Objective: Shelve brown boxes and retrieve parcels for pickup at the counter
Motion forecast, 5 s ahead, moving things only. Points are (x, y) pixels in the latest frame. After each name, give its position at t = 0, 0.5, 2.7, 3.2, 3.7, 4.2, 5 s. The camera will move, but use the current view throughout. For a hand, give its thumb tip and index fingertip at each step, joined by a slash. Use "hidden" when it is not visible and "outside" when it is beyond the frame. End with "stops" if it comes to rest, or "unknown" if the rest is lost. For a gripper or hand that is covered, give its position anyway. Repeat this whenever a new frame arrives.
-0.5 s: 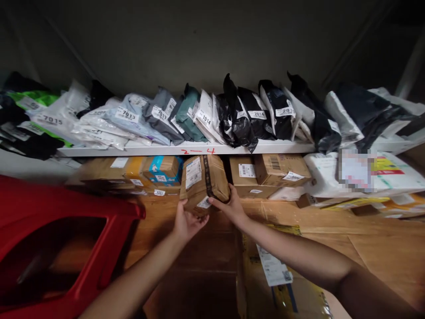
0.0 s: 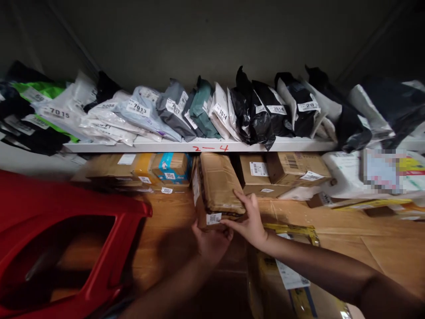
brown box with dark printed tape: (216, 189) (197, 167) stops
brown box with purple lettering: (299, 167) (299, 167) (252, 204) (253, 203) (228, 172) (230, 171) (233, 166)
left hand: (200, 215)/(213, 212) (198, 189)/(209, 190) (234, 214)/(244, 213) (233, 219)/(245, 216) (224, 207)/(218, 203) (237, 200)/(221, 192) (237, 193)/(220, 185)
right hand: (224, 219)/(234, 190) (201, 181)/(212, 161) (289, 237)/(288, 215) (277, 253)/(283, 207) (229, 192)/(237, 167) (240, 188)/(244, 169) (270, 165)/(273, 157)

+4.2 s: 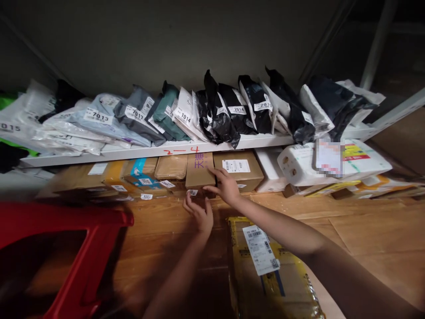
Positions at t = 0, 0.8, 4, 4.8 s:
white tissue roll pack: (334, 163) (334, 163) (239, 164) (239, 164)
smartphone with lit screen: (329, 157) (329, 157) hidden (284, 265)
left hand: (206, 199)/(190, 193) (208, 192)/(192, 186) (247, 180)/(249, 163) (252, 179)/(258, 166)
right hand: (206, 187)/(209, 169) (236, 163)/(240, 155) unknown

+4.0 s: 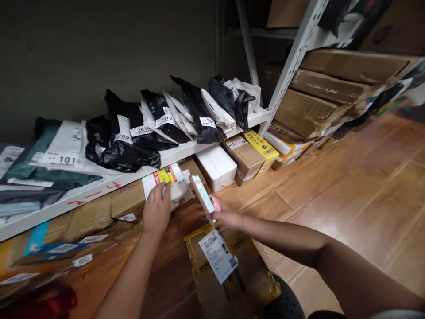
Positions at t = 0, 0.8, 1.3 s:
left hand: (177, 198)/(172, 182) (181, 196)/(181, 181) (185, 193)/(180, 178)

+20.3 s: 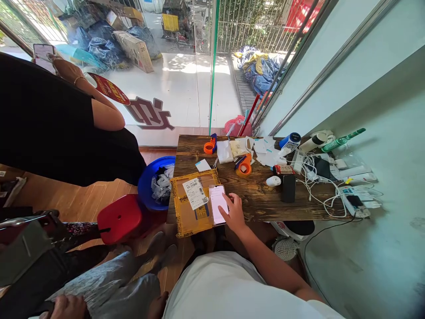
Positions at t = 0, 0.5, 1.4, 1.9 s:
smartphone with lit screen: (218, 205) (219, 205) (215, 206) (210, 224)
right hand: (220, 207)/(223, 194) (220, 207)/(223, 194) (212, 222)/(222, 196) (211, 213)/(211, 210)

